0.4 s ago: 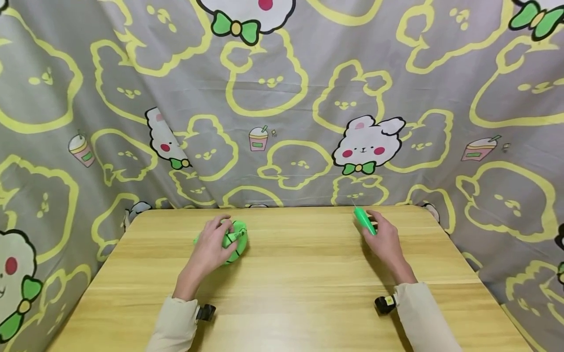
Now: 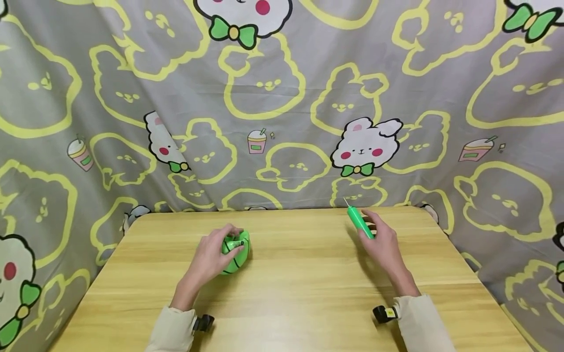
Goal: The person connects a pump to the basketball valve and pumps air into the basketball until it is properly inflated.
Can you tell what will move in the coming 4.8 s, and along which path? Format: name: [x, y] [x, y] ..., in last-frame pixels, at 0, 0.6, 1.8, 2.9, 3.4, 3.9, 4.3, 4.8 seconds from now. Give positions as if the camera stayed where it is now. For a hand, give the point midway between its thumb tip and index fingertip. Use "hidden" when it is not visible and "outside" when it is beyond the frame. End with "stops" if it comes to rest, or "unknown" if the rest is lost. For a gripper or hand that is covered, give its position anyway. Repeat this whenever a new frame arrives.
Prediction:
green deflated basketball: [229, 250] [230, 256] [236, 250] [239, 252] [241, 252] [237, 251] [235, 252] [236, 257]
green hand pump with black plunger: [362, 225] [360, 231] [332, 245] [311, 246] [301, 251] stops
left hand: [241, 245] [253, 257] [249, 247] [251, 247] [253, 251] [252, 252] [255, 253] [259, 258]
right hand: [364, 220] [359, 228] [328, 242] [307, 249] [298, 255] [295, 254] [298, 252] [300, 252]

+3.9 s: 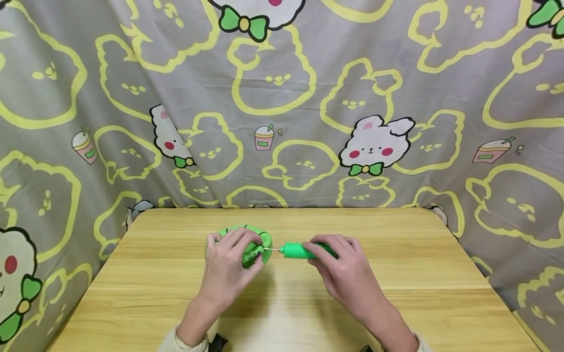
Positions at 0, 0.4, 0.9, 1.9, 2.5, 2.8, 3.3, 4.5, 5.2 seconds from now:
green deflated basketball: [244, 250] [242, 251] [243, 256] [246, 269] [246, 269] [245, 269] [245, 269] [243, 269] [236, 270]
green hand pump with black plunger: [312, 251] [314, 250] [314, 252] [306, 258] [307, 258] [306, 259] [304, 257] [294, 257] [285, 254]
left hand: [260, 251] [262, 253] [266, 258] [272, 272] [271, 271] [270, 271] [271, 268] [269, 267] [258, 260]
right hand: [304, 255] [307, 253] [310, 253] [299, 260] [299, 261] [301, 262] [298, 262] [285, 261] [297, 256]

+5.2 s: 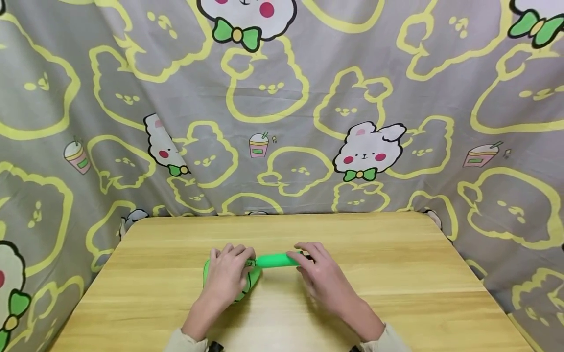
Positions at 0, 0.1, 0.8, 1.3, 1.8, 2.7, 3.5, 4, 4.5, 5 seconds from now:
green hand pump with black plunger: [281, 260] [281, 259] [286, 273] [288, 276] [289, 279] [287, 272] [286, 272] [286, 274] [287, 276] [290, 278]
left hand: [254, 267] [253, 268] [286, 271] [305, 278] [308, 282] [301, 276] [297, 275] [298, 277] [300, 281] [303, 282]
right hand: [293, 262] [298, 263] [304, 278] [310, 281] [313, 286] [347, 278] [354, 275] [341, 277] [324, 282] [315, 283]

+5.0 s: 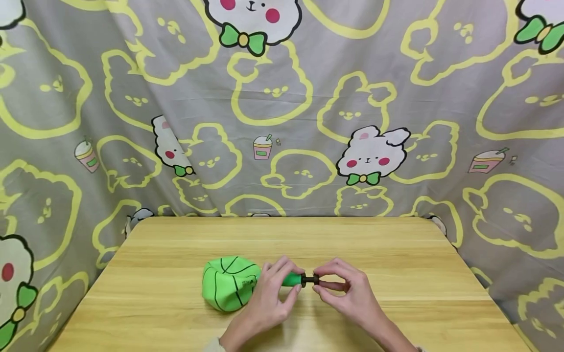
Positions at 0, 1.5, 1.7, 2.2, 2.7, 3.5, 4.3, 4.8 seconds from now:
green hand pump with black plunger: [290, 280] [289, 276] [289, 277] [287, 277] [285, 275] [284, 274] [280, 268] [279, 268]
left hand: [303, 284] [301, 282] [302, 282] [299, 281] [297, 280] [296, 278] [291, 272] [291, 272]
right hand: [314, 285] [354, 284] [353, 282] [336, 281] [314, 279] [305, 279] [338, 269] [340, 268]

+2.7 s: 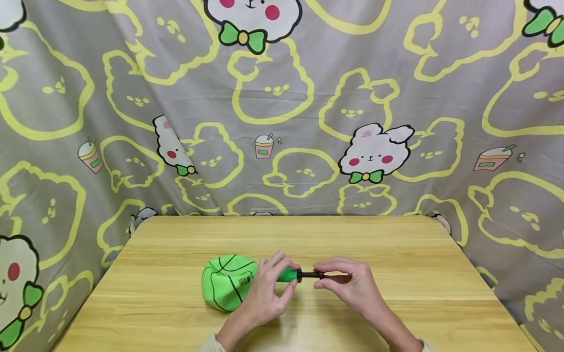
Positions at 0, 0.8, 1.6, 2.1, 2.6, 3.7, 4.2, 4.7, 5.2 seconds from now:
right hand: [315, 279] [307, 279] [340, 269] [342, 268] [328, 271] [305, 277] [314, 273] [334, 269] [345, 268]

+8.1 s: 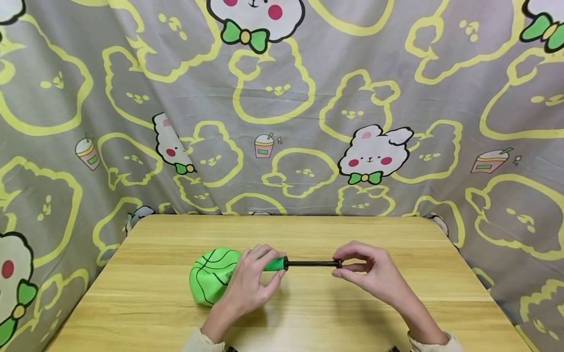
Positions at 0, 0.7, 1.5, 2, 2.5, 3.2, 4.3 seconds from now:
green hand pump with black plunger: [274, 264] [276, 267] [282, 272] [280, 268] [276, 265] [276, 265] [281, 271]
left hand: [286, 267] [289, 270] [294, 275] [291, 272] [287, 269] [288, 268] [293, 276]
right hand: [336, 268] [320, 271] [302, 275] [312, 272] [330, 269] [335, 267] [303, 275]

